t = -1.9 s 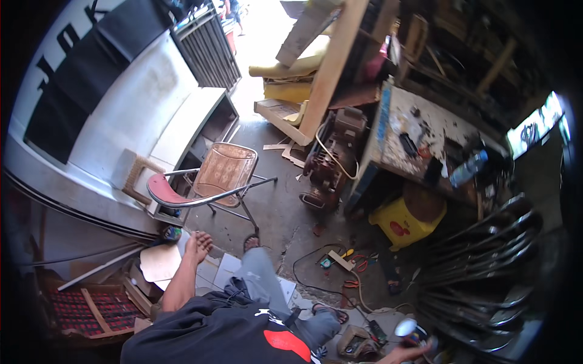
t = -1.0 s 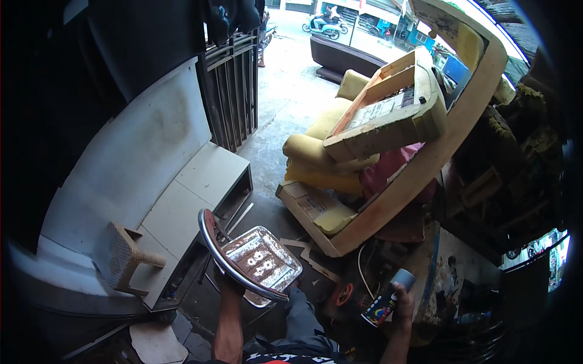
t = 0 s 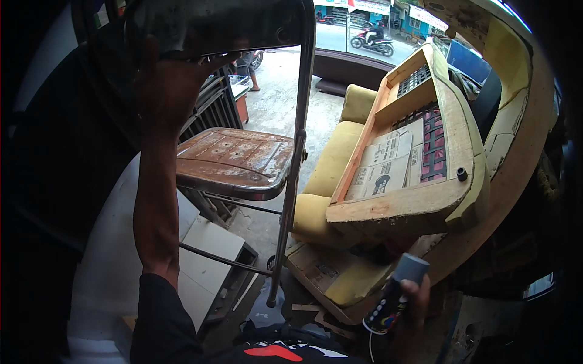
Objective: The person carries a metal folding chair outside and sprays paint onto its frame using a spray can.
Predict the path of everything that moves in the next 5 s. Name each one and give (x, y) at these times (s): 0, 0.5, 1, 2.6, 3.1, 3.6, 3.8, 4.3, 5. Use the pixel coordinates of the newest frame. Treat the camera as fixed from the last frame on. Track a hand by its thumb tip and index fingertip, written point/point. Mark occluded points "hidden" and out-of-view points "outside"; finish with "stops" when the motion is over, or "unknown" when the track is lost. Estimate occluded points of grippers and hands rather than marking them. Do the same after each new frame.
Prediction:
rusty metal folding chair with red backrest: (235, 159) (269, 80) (299, 72) hidden hidden (432, 54) (439, 60) (444, 70) (428, 68)
black spray paint can: (392, 300) (376, 209) (367, 153) (376, 59) (409, 65) (437, 79) (449, 87) (469, 103) (452, 92)
gray spray can cap: (411, 269) (404, 185) (387, 142) (383, 57) (415, 64) (444, 79) (456, 87) (474, 102) (457, 92)
left hand: (157, 36)/(194, 16) outside (281, 16)/(291, 12) unknown
right hand: (409, 280)/(403, 265) (394, 191)/(390, 192) (384, 139)/(388, 146) (383, 55)/(384, 59) (414, 62)/(415, 67) (444, 77)/(445, 81) (454, 85)/(454, 89) (473, 101)/(472, 104) (456, 90)/(455, 93)

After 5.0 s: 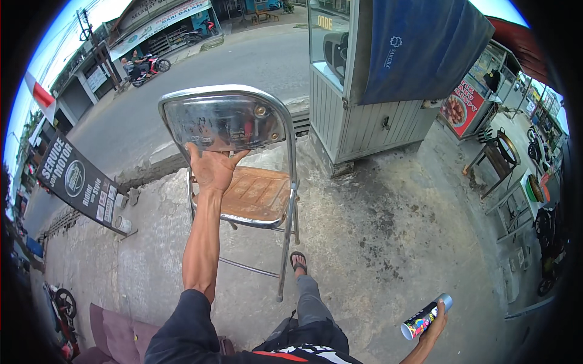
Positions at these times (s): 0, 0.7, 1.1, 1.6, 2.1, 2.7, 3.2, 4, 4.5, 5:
rusty metal folding chair with red backrest: (248, 189) (222, 162) (225, 162) stops
black spray paint can: (422, 321) (292, 256) (241, 229) (201, 212) (207, 229) (248, 223) (238, 217) (246, 215) (237, 208) (250, 203)
gray spray can cap: (444, 302) (299, 241) (248, 216) (199, 198) (198, 203) (238, 241) (233, 241) (226, 241) stops
left hand: (189, 140)/(221, 124) (199, 160)/(201, 161) (196, 153)/(202, 155) (191, 186)/(202, 193) (205, 196)/(204, 201) (245, 232)/(249, 230) (239, 228)/(230, 220) (225, 229)/(234, 231) (221, 231)/(226, 233) (222, 234)/(226, 236)
right hand: (441, 300)/(436, 303) (294, 238)/(307, 245) (249, 210)/(253, 220) (198, 196)/(203, 208) (204, 228)/(218, 226) (245, 217)/(257, 208) (236, 211)/(249, 201) (247, 208)/(260, 200) (236, 204)/(250, 196) (247, 197)/(259, 192)

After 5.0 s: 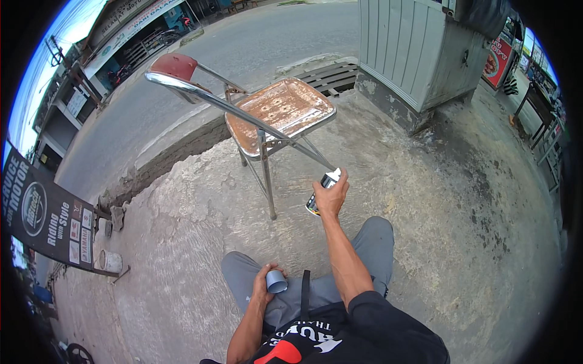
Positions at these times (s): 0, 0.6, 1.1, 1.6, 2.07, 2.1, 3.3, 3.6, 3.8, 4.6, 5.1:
black spray paint can: (323, 192) (299, 182) (276, 184) (271, 183) (292, 191) (290, 188) (299, 176) (305, 174) (271, 144) (228, 131) (208, 119)
gray spray can cap: (276, 281) (277, 281) (281, 281) (283, 278) (288, 276) (288, 275) (294, 273) (291, 273) (293, 273) (297, 267) (310, 268)
left hand: (268, 264)/(276, 265) (271, 265)/(278, 266) (274, 264)/(281, 265) (276, 261)/(282, 261) (282, 259)/(288, 259) (283, 259)/(288, 259) (290, 257)/(294, 257) (287, 257)/(292, 257) (287, 257)/(291, 257) (292, 252)/(296, 252) (309, 254)/(312, 254)
right hand: (313, 181)/(338, 166) (290, 172)/(313, 154) (267, 174)/(287, 148) (263, 175)/(283, 144) (282, 183)/(294, 154) (282, 181)/(294, 151) (291, 171)/(307, 143) (294, 164)/(313, 138) (259, 140)/(280, 103) (219, 135)/(213, 95) (212, 132)/(183, 104)

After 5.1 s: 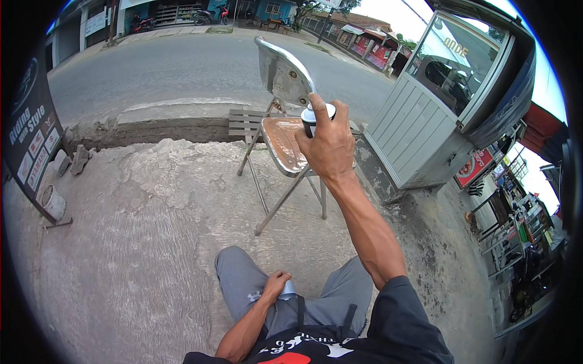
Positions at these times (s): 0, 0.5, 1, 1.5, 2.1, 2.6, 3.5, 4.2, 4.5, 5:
black spray paint can: (317, 126) (300, 131) (299, 122) (344, 180) (327, 218) (323, 213) (322, 237) (318, 236) (324, 216) (347, 224)
gray spray can cap: (286, 289) (283, 289) (283, 289) (280, 295) (265, 289) (246, 279) (234, 278) (241, 276) (241, 276) (250, 283)
left hand: (289, 275)/(290, 277) (286, 274)/(288, 277) (288, 274)/(290, 276) (288, 276)/(291, 279) (257, 270)/(256, 271) (243, 255)/(236, 262) (234, 255)/(224, 263) (241, 254)/(231, 264) (239, 253)/(230, 262) (244, 260)/(239, 267)
right hand: (303, 135)/(311, 100) (297, 141)/(293, 115) (294, 138)/(291, 112) (339, 174)/(359, 148) (325, 211)/(339, 200) (319, 208)/(330, 195) (320, 230)/(330, 226) (316, 229)/(328, 224) (315, 222)/(332, 203) (343, 218)/(345, 211)

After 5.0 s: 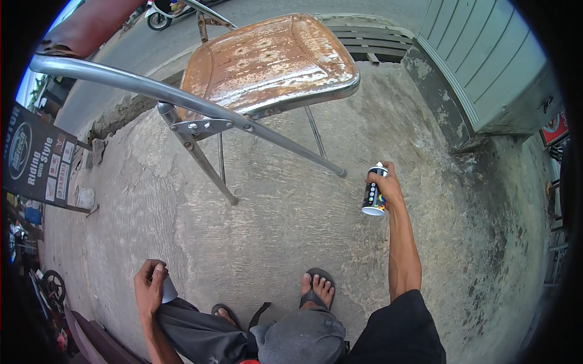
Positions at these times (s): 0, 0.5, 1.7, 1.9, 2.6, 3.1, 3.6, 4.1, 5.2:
rusty metal folding chair with red backrest: (239, 80) (239, 80) (239, 80) (239, 80) (239, 80) (239, 80) (239, 80) (228, 73) (283, 79)
black spray paint can: (375, 190) (224, 197) (241, 226) (246, 221) (246, 234) (223, 214) (241, 271) (260, 277) (366, 236)
gray spray can cap: (168, 289) (140, 322) (99, 299) (94, 288) (98, 281) (102, 281) (57, 175) (60, 55) (129, 71)
left hand: (159, 263)/(163, 267) (135, 315)/(141, 304) (82, 272)/(93, 275) (81, 263)/(90, 265) (86, 256)/(96, 261) (87, 254)/(96, 256) unknown
right hand: (366, 181)/(377, 165) (212, 197)/(238, 136) (234, 218)/(255, 198) (239, 218)/(256, 187) (235, 227)/(248, 207) (211, 213)/(226, 195) (233, 269)/(242, 245) (250, 273)/(266, 248) (350, 226)/(397, 203)

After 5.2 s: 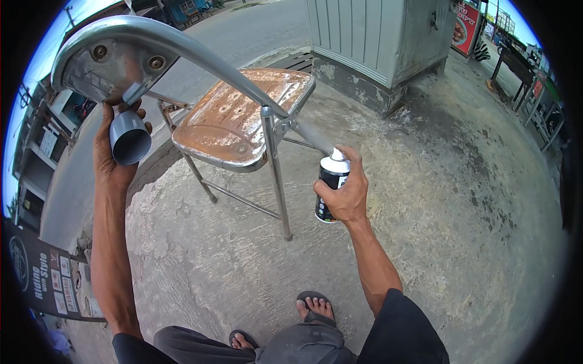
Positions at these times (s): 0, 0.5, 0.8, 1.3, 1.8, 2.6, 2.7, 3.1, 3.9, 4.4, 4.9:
rusty metal folding chair with red backrest: (228, 126) (228, 122) (224, 140) (220, 145) (220, 145) (207, 153) (202, 163) (187, 186) (175, 197) (175, 197) (192, 190)
black spray paint can: (332, 187) (322, 161) (309, 189) (304, 217) (316, 196) (289, 228) (325, 192) (262, 291) (284, 266) (251, 294) (358, 282)
gray spray can cap: (129, 137) (114, 147) (98, 176) (93, 183) (96, 188) (90, 190) (84, 179) (68, 232) (121, 329) (214, 266) hidden
left hand: (106, 105)/(122, 97) (91, 116)/(106, 105) (77, 150)/(88, 135) (75, 158)/(83, 145) (78, 162)/(87, 143) (70, 173)/(86, 144) (66, 175)/(82, 146) (53, 214)/(61, 204) (94, 309)/(101, 301) (198, 247)/(206, 241) (185, 206)/(192, 199)
right hand: (318, 187)/(336, 152) (306, 160)/(323, 124) (299, 182)/(298, 134) (292, 219)/(285, 171) (308, 194)/(309, 145) (279, 231)/(280, 182) (307, 189)/(322, 148) (261, 293)/(248, 250) (276, 266)/(280, 229) (250, 303)/(237, 269) (345, 277)/(379, 233)

